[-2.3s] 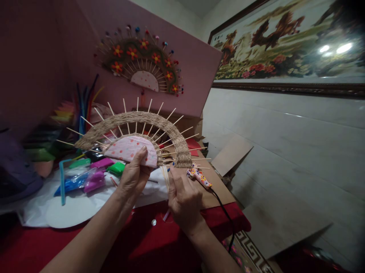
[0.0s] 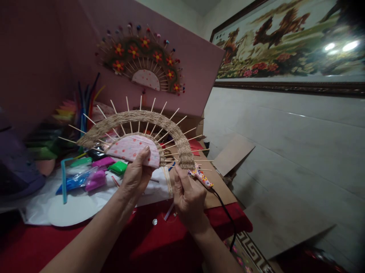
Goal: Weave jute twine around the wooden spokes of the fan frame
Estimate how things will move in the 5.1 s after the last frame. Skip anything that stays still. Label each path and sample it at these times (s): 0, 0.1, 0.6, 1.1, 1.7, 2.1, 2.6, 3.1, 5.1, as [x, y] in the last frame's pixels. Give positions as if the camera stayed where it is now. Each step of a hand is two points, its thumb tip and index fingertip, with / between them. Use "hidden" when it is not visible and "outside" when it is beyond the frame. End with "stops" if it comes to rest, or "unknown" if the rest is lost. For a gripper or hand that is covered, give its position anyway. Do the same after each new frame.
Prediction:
twine-woven fan frame with wooden spokes and pink dotted center: [137, 136] [137, 137] [137, 136] [137, 136] [138, 137] [139, 137] [140, 137] [140, 137] [210, 132]
left hand: [151, 148]/[145, 147] [150, 148]/[145, 147] [151, 148]/[145, 147] [150, 148]/[145, 147] [150, 148]/[145, 147] [152, 150]/[148, 148] [154, 150]/[150, 149] [154, 150]/[150, 150] outside/[205, 269]
right hand: [177, 180]/[175, 165] [176, 179]/[176, 164] [181, 180]/[179, 169] [179, 175]/[177, 164] [185, 177]/[184, 174] [181, 174]/[185, 172] [183, 174]/[185, 173] [182, 177]/[186, 175] [232, 125]/[224, 122]

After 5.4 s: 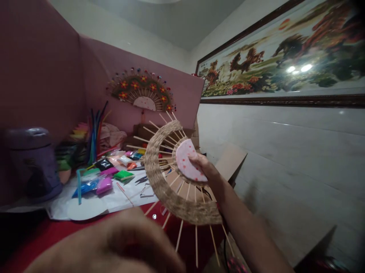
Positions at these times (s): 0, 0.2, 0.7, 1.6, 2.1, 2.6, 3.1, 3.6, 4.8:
twine-woven fan frame with wooden spokes and pink dotted center: [177, 173] [174, 191] [173, 198] [169, 190] [169, 190] [170, 191] [169, 190] [169, 189] [176, 138]
left hand: outside/[180, 259] [154, 149]/[156, 148] [161, 144]/[166, 145] [157, 142]/[164, 143] [159, 142]/[165, 144] [157, 140]/[163, 138] [170, 150]/[170, 147] [169, 150]/[170, 147] [177, 157]/[170, 163]
right hand: [189, 156]/[185, 157] [187, 172]/[183, 173] [190, 192]/[187, 194] [188, 188]/[186, 190] [190, 190]/[185, 189] [191, 190]/[187, 184] [189, 188]/[184, 184] [188, 187]/[185, 188] [177, 145]/[179, 146]

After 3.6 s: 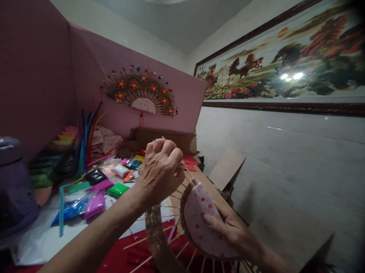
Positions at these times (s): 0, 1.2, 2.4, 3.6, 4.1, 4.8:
twine-woven fan frame with wooden spokes and pink dotted center: [181, 218] [182, 147] [137, 155] [136, 158] stops
left hand: [179, 165]/[181, 162] [187, 173]/[180, 181] [132, 167]/[133, 164] [136, 168]/[137, 165] stops
right hand: [205, 215]/[198, 212] [183, 155]/[185, 155] [172, 173]/[172, 170] [173, 172]/[173, 176] [174, 171]/[173, 174] [169, 173]/[170, 176]

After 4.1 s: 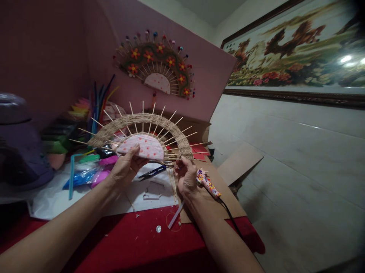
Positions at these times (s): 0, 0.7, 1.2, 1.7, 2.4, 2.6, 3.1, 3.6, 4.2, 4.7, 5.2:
left hand: [141, 147]/[142, 145] [141, 147]/[143, 144] [141, 147]/[143, 145] [141, 148]/[143, 145] [141, 147]/[143, 144] [141, 147]/[143, 144] [139, 147]/[140, 144] [138, 146]/[139, 142] stops
right hand: [183, 157]/[182, 160] [177, 158]/[178, 161] [178, 159]/[179, 162] [178, 159]/[179, 162] [179, 159]/[179, 162] [180, 159]/[178, 161] [178, 161]/[177, 159] [176, 161]/[177, 160] [171, 159]/[175, 160] [166, 162]/[163, 169] [175, 157]/[175, 162]

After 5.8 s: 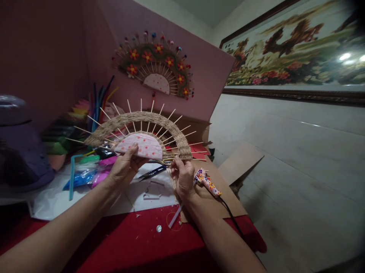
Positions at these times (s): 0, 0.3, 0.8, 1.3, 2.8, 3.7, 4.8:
right hand: [177, 156]/[176, 161] [179, 157]/[178, 159] [179, 157]/[177, 159] [182, 156]/[177, 159] [178, 158]/[178, 161] [184, 159]/[180, 159] [193, 157]/[185, 159]

